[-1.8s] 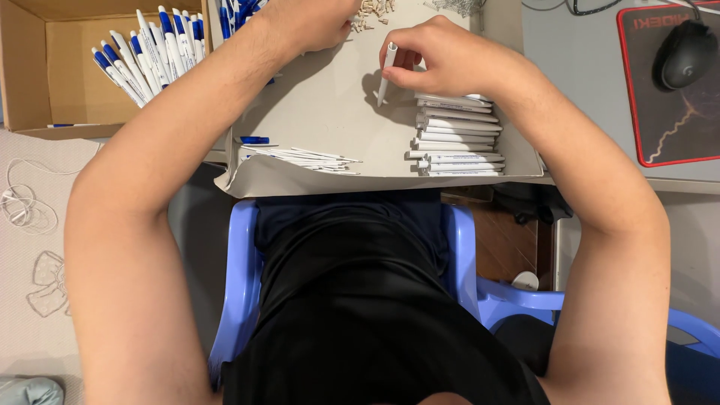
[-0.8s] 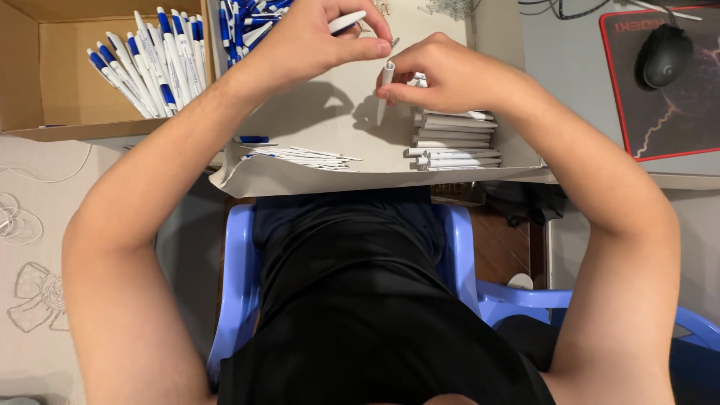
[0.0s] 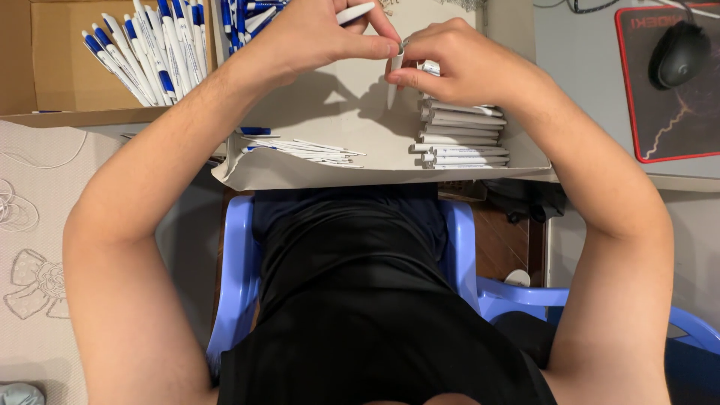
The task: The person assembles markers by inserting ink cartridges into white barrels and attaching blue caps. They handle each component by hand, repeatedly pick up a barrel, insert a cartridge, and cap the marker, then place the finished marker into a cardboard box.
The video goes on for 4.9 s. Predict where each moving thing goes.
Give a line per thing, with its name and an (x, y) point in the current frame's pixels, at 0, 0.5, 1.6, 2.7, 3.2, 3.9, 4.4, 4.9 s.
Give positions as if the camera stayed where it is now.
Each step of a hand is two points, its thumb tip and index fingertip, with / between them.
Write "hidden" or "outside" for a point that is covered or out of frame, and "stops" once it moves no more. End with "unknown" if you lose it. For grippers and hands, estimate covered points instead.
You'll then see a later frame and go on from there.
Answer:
white pen barrel: (394, 81) (395, 79) (397, 76) (408, 59) (398, 67) (413, 59) (404, 67) (412, 67)
blue pen cap with white clip: (353, 13) (350, 19) (356, 20) (354, 46) (356, 63) (359, 59) (357, 71) (356, 72)
left hand: (394, 48)/(389, 52) (392, 51)/(387, 51) (402, 42)/(401, 45) (362, 51)/(375, 52) (372, 70)/(379, 61) (371, 63)/(370, 60) (377, 83)/(374, 68) (376, 69)/(367, 78)
right hand: (390, 78)/(396, 87) (390, 79)/(402, 85) (395, 72)/(403, 77) (399, 61)/(397, 74) (392, 73)/(415, 82) (405, 68)/(392, 57) (398, 71)/(395, 69) (397, 72)/(393, 71)

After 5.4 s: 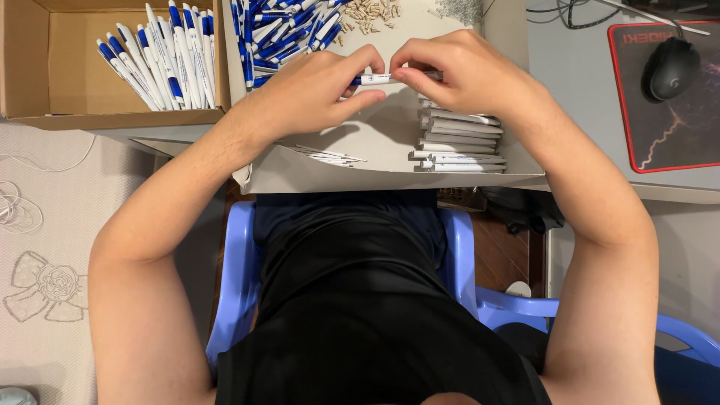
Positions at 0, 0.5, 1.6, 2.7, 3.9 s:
white pen barrel: (405, 77) (410, 73) (407, 82) (410, 77) (391, 83)
left hand: (379, 95)/(378, 76) (373, 71)/(365, 84) (384, 95)/(375, 85) (378, 80)/(371, 86) (375, 94)/(366, 85)
right hand: (402, 72)/(395, 75) (400, 88)/(392, 69) (404, 86)/(397, 81) (397, 88)/(393, 83) (398, 85)/(405, 98)

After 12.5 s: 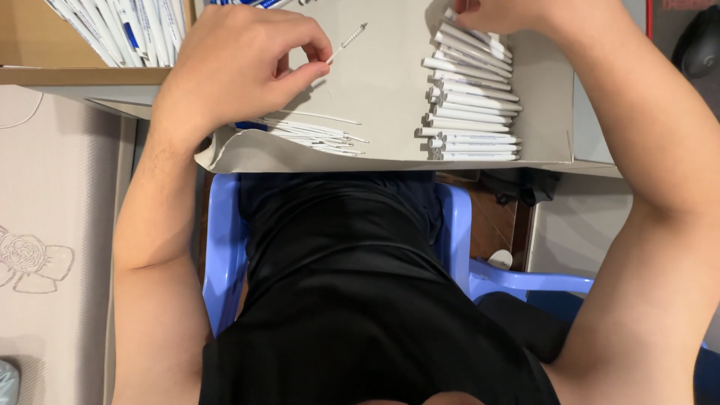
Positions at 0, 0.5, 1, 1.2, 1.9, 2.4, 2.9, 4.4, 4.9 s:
white pen barrel: hidden hidden (418, 14) (413, 18) (388, 47) (383, 62) (384, 65) (388, 67) (388, 71)
blue pen cap with white clip: hidden hidden hidden hidden hidden (257, 26) (263, 30) (364, 73) (367, 82)
left hand: (317, 62)/(314, 69) (318, 59)/(315, 66) (320, 58)/(319, 64) (319, 57)/(317, 66) (336, 56)/(335, 23) (234, 30)/(236, 23) (226, 22)/(222, 34) (352, 75)/(360, 65) (359, 84)/(359, 73)

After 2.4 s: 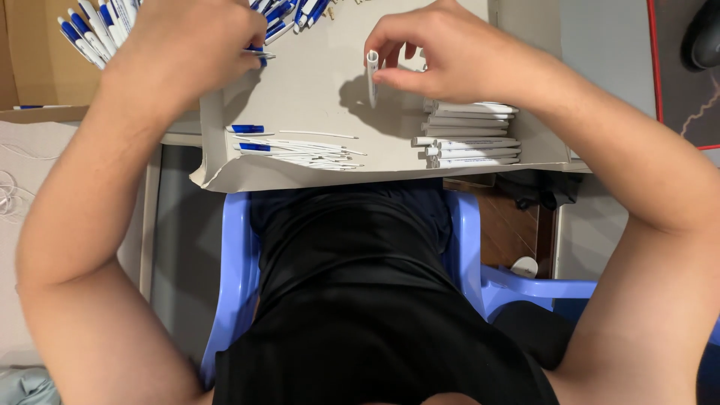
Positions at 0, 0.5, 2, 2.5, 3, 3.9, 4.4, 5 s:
white pen barrel: (372, 79) (375, 82) (376, 84) (375, 88) (373, 87) (376, 91) stops
blue pen cap with white clip: (259, 54) (267, 57) (353, 91) (356, 99) stops
left hand: (237, 60)/(239, 53) (232, 52)/(229, 63) (342, 93)/(349, 84) (348, 101)/(348, 92) (350, 104)/(355, 96) (344, 109)/(353, 97) stops
right hand: (379, 78)/(374, 65) (379, 83)/(377, 73) (406, 15)/(401, 3) unknown

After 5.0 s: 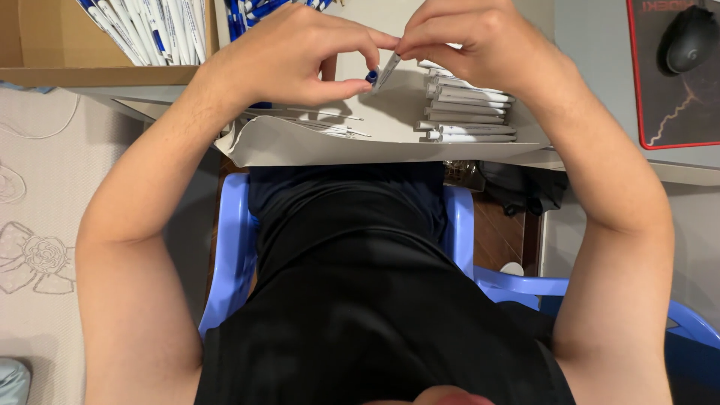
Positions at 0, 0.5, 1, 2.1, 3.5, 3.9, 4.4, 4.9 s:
white pen barrel: (387, 71) (382, 69) (381, 68) (388, 58) (388, 58) (388, 54) (388, 57) (391, 47)
right hand: (403, 50)/(399, 53) (396, 40)/(395, 47) (394, 37)/(390, 42) (390, 42)/(385, 48) (391, 44)/(384, 50) (390, 41)/(378, 44) (389, 47)/(389, 53) (388, 52)/(385, 45)

